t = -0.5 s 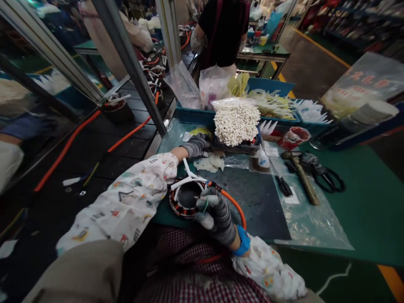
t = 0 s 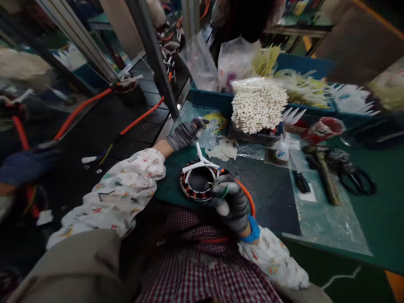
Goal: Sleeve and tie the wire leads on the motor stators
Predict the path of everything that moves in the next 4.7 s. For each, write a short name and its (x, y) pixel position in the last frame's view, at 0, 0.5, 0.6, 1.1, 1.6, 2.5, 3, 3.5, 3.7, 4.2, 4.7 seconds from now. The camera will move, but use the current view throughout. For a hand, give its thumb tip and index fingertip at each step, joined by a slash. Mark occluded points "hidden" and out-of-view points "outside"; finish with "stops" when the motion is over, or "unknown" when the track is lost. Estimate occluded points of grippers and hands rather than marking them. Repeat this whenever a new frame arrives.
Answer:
motor stator with orange cable and white sleeves: (199, 179) (203, 181) (203, 181) (198, 181) (205, 188) (205, 195) (211, 198) (215, 199) (219, 197) (221, 192) (224, 191)
green curved circuit board: (223, 191) (245, 176) (244, 177) (192, 183) (195, 193) (202, 215) (208, 222) (210, 224) (214, 220) (218, 214) (219, 212)
right hand: (213, 198)/(216, 192) (250, 178)/(231, 168) (250, 180)/(233, 171) (196, 188)/(191, 179) (198, 205)/(192, 198) (217, 216)/(206, 209) (212, 212)/(219, 182) (230, 206)/(218, 199) (229, 210)/(218, 204) (233, 212)/(222, 201) (230, 214)/(222, 200)

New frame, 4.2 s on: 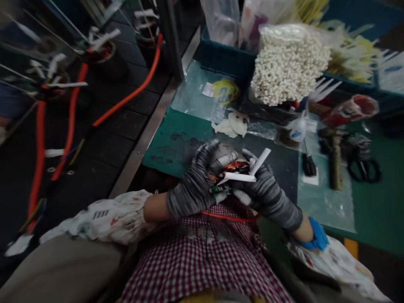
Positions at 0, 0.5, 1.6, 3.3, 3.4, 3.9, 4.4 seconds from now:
motor stator with orange cable and white sleeves: (229, 168) (232, 168) (217, 149) (219, 152) (220, 152) (221, 151) (215, 153)
green curved circuit board: (222, 189) (224, 187) (214, 158) (221, 163) (223, 161) (218, 163) (214, 165)
white tie string: hidden hidden (294, 110) (223, 174) (221, 169) (230, 162) (219, 166)
left hand: (230, 190)/(236, 155) (231, 190)/(239, 156) (208, 168)/(216, 160) (221, 172)/(219, 164) (222, 172)/(222, 163) (226, 173)/(228, 162) (225, 172)/(222, 163)
right hand: (237, 188)/(227, 177) (234, 190)/(227, 176) (285, 112)/(292, 107) (237, 188)/(227, 187) (230, 174)/(225, 167) (229, 158)/(223, 157) (227, 159)/(224, 156)

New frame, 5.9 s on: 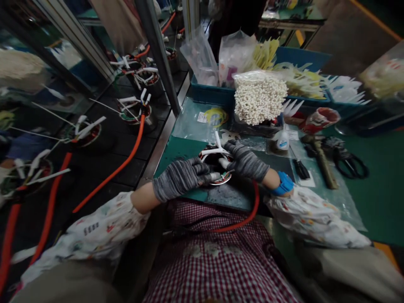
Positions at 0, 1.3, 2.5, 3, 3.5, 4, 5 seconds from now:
motor stator with orange cable and white sleeves: (215, 167) (206, 163) stops
green curved circuit board: (222, 174) (216, 167) (217, 168) (217, 167) (217, 167) (217, 166) (215, 171)
white tie string: hidden (239, 124) hidden (210, 163) (208, 177) (211, 175) (207, 181)
left hand: (202, 176)/(218, 176) (211, 180)/(207, 177) (211, 185)/(208, 176) (210, 183)/(210, 175) (210, 184)/(208, 175) (210, 182)/(210, 177) (206, 155)/(203, 147)
right hand: (218, 160)/(213, 150) (243, 125)/(243, 127) unknown

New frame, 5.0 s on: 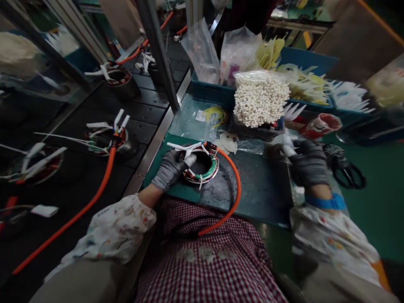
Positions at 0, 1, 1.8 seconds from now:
motor stator with orange cable and white sleeves: (201, 164) (204, 183) (227, 174)
green curved circuit board: (209, 172) (210, 198) (230, 187)
white tie string: hidden (206, 223) (232, 215)
white tie string: (201, 182) (223, 205) (243, 185)
small white glue bottle: (285, 143) (220, 210) (248, 197)
left hand: (200, 156)/(199, 146) (197, 204)/(207, 180) (238, 167)/(239, 159)
right hand: (280, 142)/(285, 144) (216, 210)/(213, 201) (240, 193)/(241, 195)

